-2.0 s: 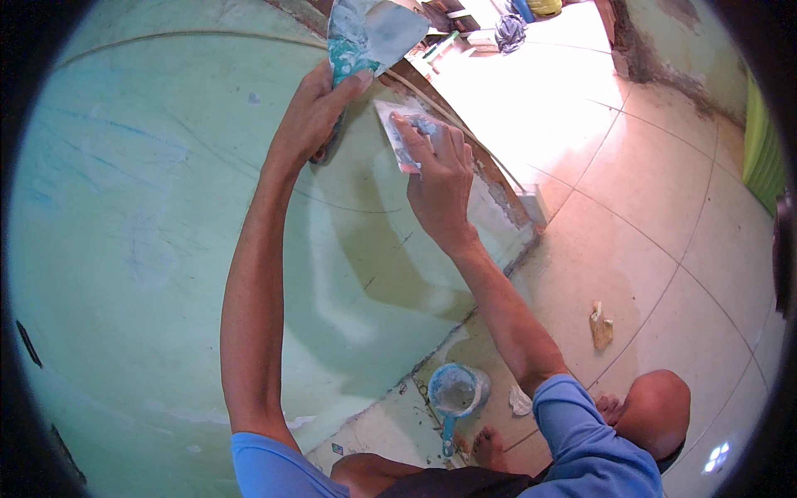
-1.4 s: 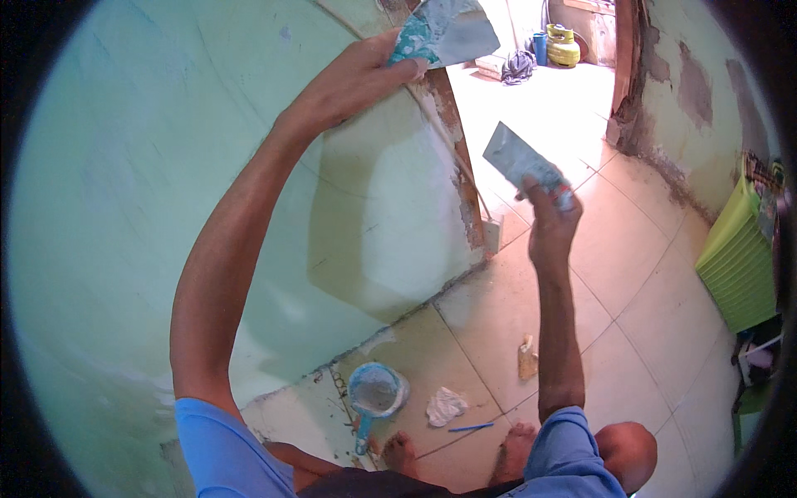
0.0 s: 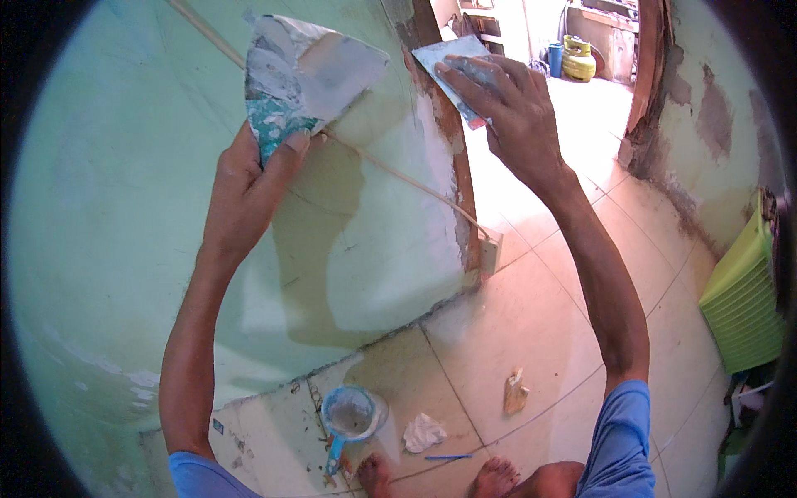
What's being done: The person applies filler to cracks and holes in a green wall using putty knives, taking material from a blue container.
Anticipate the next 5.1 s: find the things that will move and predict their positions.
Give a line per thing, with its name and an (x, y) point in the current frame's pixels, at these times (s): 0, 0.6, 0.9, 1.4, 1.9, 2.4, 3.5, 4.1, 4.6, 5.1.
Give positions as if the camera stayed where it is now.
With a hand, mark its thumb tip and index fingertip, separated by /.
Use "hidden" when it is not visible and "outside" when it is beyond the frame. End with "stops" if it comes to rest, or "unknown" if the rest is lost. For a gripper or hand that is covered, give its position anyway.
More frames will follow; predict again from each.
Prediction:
putty knife with teal handle: (293, 97) (284, 103) (285, 104) (281, 104) (275, 109) (270, 112) (263, 111) (283, 121) (288, 128) (328, 130)
flat rectangular scraper with red grip: (460, 78) (466, 104) (472, 118) (462, 108) (478, 146) (473, 144) (479, 177) (485, 200) (485, 207) (524, 211)
beige power cable: (367, 157) (378, 162) (386, 164) (383, 165) (389, 169) (392, 172) (395, 178) (405, 187) (404, 190) (363, 161)
left hand: (298, 133)/(306, 116) (296, 138)/(304, 119) (293, 135)/(304, 115) (299, 138)/(301, 112) (291, 137)/(298, 121) (291, 133)/(293, 115) (270, 141)/(257, 129) (293, 148)/(276, 132) (303, 158)/(292, 138) (318, 167)/(319, 133)
right hand: (473, 101)/(446, 75) (482, 123)/(449, 99) (478, 137)/(455, 117) (483, 124)/(443, 98) (484, 155)/(460, 138) (486, 158)/(455, 138) (485, 194)/(466, 175) (488, 221)/(469, 200) (490, 224)/(473, 199) (526, 223)/(513, 198)

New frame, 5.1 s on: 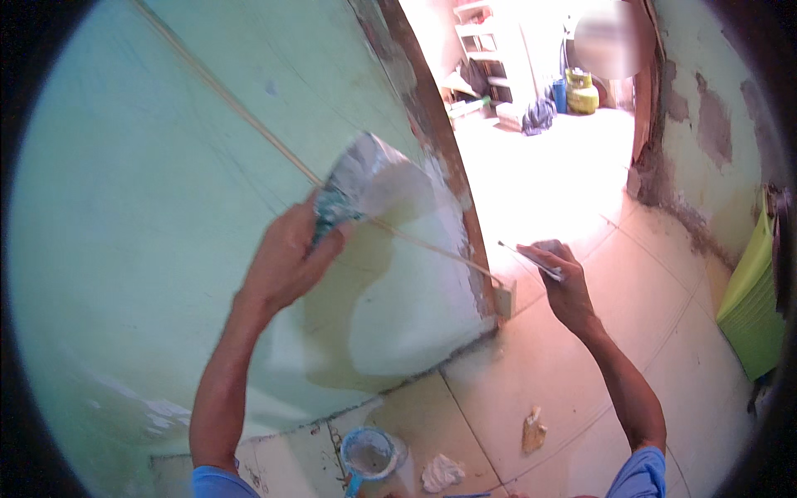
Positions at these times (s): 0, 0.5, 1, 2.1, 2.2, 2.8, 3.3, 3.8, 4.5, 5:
putty knife with teal handle: (349, 195) (367, 236) (403, 387) (379, 422) (378, 433) (376, 423) (414, 429) (398, 418) (410, 426) (411, 444)
flat rectangular scraper with red grip: (533, 259) (568, 271) (463, 357) (466, 390) (438, 417) (484, 406) (452, 448) (502, 424) (494, 438) (493, 447)
beige power cable: (380, 225) (479, 296) stops
left hand: (341, 229)/(341, 198) (364, 275)/(361, 261) (387, 408)/(399, 409) (364, 438)/(382, 441) (368, 442)/(384, 450) (367, 438)/(378, 444) (396, 446)/(411, 419) (388, 439)/(395, 426) (397, 448)/(410, 429) (400, 458)/(409, 447)
right hand: (536, 270)/(523, 248) (572, 293)/(566, 271) (466, 380)/(435, 369) (467, 407)/(445, 390) (452, 422)/(427, 407) (486, 417)/(474, 405) (461, 449)/(456, 450) (512, 439)/(507, 425) (491, 452)/(489, 443) (493, 462)/(489, 442)

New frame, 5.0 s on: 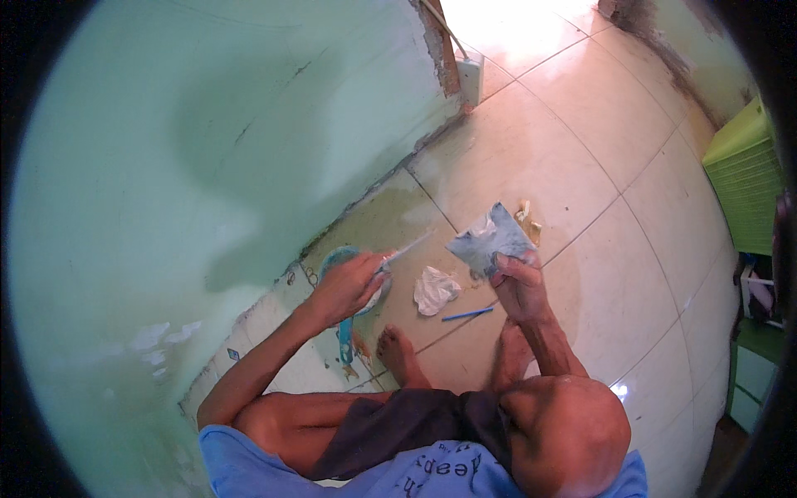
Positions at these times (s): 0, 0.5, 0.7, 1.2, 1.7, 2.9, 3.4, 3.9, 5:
putty knife with teal handle: (394, 256) (402, 275) (406, 283) (404, 282) (411, 285) (313, 334) (318, 337) (286, 375) (352, 318)
flat rectangular scraper with red grip: (492, 243) (491, 253) (472, 277) (528, 241) (499, 252) (421, 254) (355, 306) (294, 318) (330, 172)
blue plastic dipper of filler: (349, 274) (349, 274) (349, 274) (349, 274) (349, 274) (349, 274) (349, 274) (349, 274) (349, 300)
left hand: (385, 278)/(391, 260) (386, 296)/(394, 297) (401, 300)/(416, 264) (390, 305)/(398, 289) (396, 300)/(402, 302) (310, 354)/(326, 357) (322, 376)/(304, 346) (281, 395)/(303, 396) (369, 338)/(370, 325)
right hand: (496, 263)/(485, 238) (497, 263)/(488, 243) (491, 285)/(480, 272) (521, 264)/(516, 236) (504, 257)/(493, 244) (413, 257)/(391, 251) (365, 303)/(355, 295) (310, 311)/(283, 316) (359, 189)/(313, 160)

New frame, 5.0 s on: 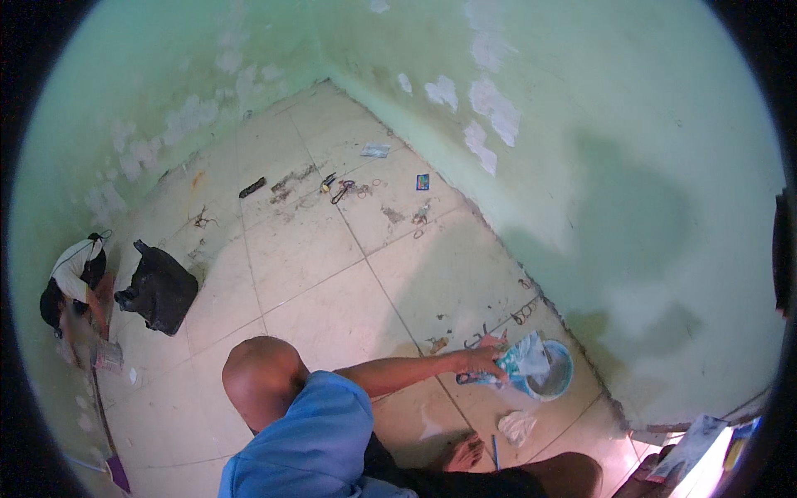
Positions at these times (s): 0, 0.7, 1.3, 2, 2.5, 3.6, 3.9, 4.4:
putty knife with teal handle: (518, 362) (445, 273) (272, 206) (250, 136) (255, 106) (322, 135) (332, 123) (337, 74)
flat rectangular scraper with red grip: (687, 453) (602, 376) (456, 234) (367, 129) (303, 98) (292, 77) (309, 100) (335, 73)
blue plastic dipper of filler: (545, 370) (487, 255) (311, 178) (280, 119) (276, 94) (327, 137) stops
left hand: (502, 380)/(506, 374) (440, 301)/(447, 294) (265, 220)/(272, 220) (247, 135)/(251, 140) (246, 106)/(252, 112) (308, 136)/(318, 137) (319, 124)/(331, 126) (328, 76)/(335, 78)
right hand: (681, 468)/(692, 442) (611, 388)/(605, 371) (470, 239)/(460, 239) (366, 127)/(366, 129) (298, 95)/(300, 100) (286, 77)/(294, 79) (304, 101)/(309, 104) (332, 80)/(336, 69)

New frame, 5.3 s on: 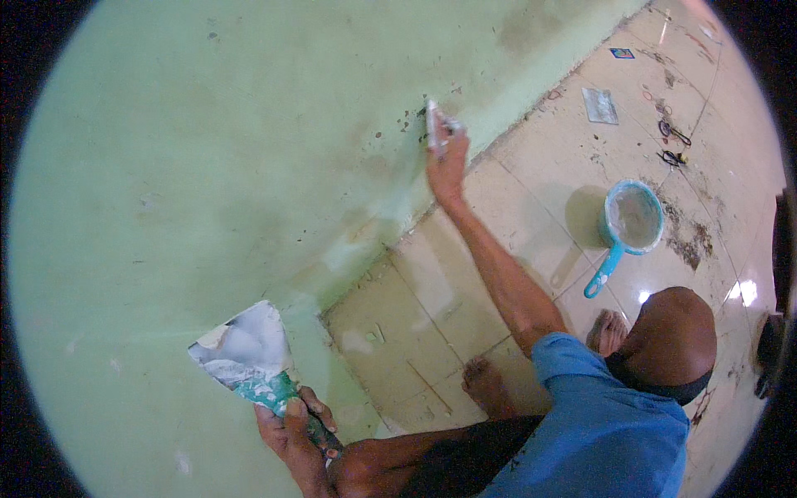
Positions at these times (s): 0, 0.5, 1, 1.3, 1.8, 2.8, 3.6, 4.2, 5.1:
putty knife with teal handle: (259, 371) (279, 365) (286, 355) (285, 359) (298, 354) (303, 357) (311, 356) (310, 352) (334, 334)
flat rectangular scraper with red grip: (435, 127) (434, 128) (368, 197) (370, 170) (385, 200) (437, 150) (414, 159) (450, 134) (428, 151)
left hand: (291, 397)/(282, 382) (302, 388)/(296, 376) (307, 379)/(303, 367) (307, 383)/(302, 371) (319, 376)/(313, 362) (327, 377)/(318, 364) (334, 378)/(326, 363) (333, 376)/(325, 360) (357, 363)/(348, 346)
right hand: (435, 144)/(444, 116) (438, 154)/(439, 120) (379, 214)/(368, 177) (375, 191)/(361, 155) (394, 213)/(378, 185) (433, 176)/(432, 142) (422, 174)/(408, 148) (454, 158)/(451, 124) (438, 161)/(436, 130)

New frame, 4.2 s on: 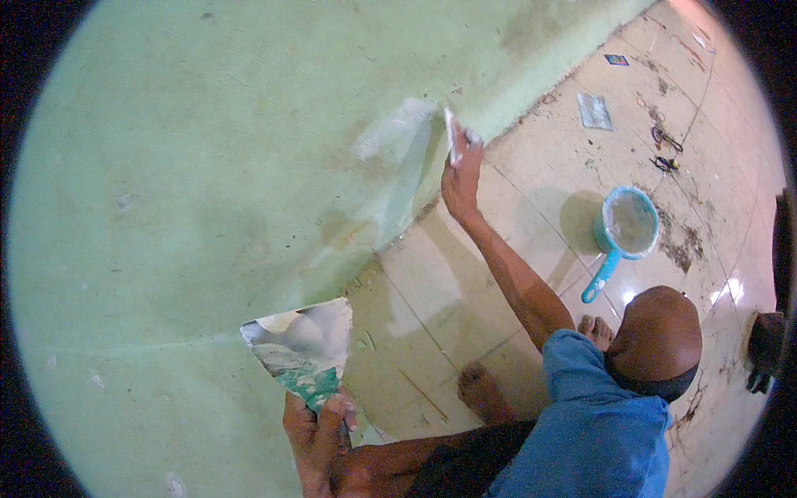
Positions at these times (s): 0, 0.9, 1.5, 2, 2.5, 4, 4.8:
putty knife with teal handle: (309, 370) (338, 352) (328, 357) (320, 366) (327, 363) (271, 373) (284, 321)
flat rectangular scraper with red grip: (452, 134) (429, 152) (428, 115) (434, 121) (406, 168) (341, 276) (332, 281)
left hand: (336, 396)/(325, 378) (365, 382)/(353, 363) (357, 385)/(349, 373) (346, 393)/(337, 380) (352, 388)/(345, 376) (295, 393)/(288, 374) (301, 347)/(300, 338)
right hand: (455, 160)/(454, 124) (438, 163)/(438, 130) (436, 143)/(425, 107) (444, 138)/(427, 107) (405, 186)/(404, 152) (356, 285)/(338, 259) (342, 288)/(336, 277)

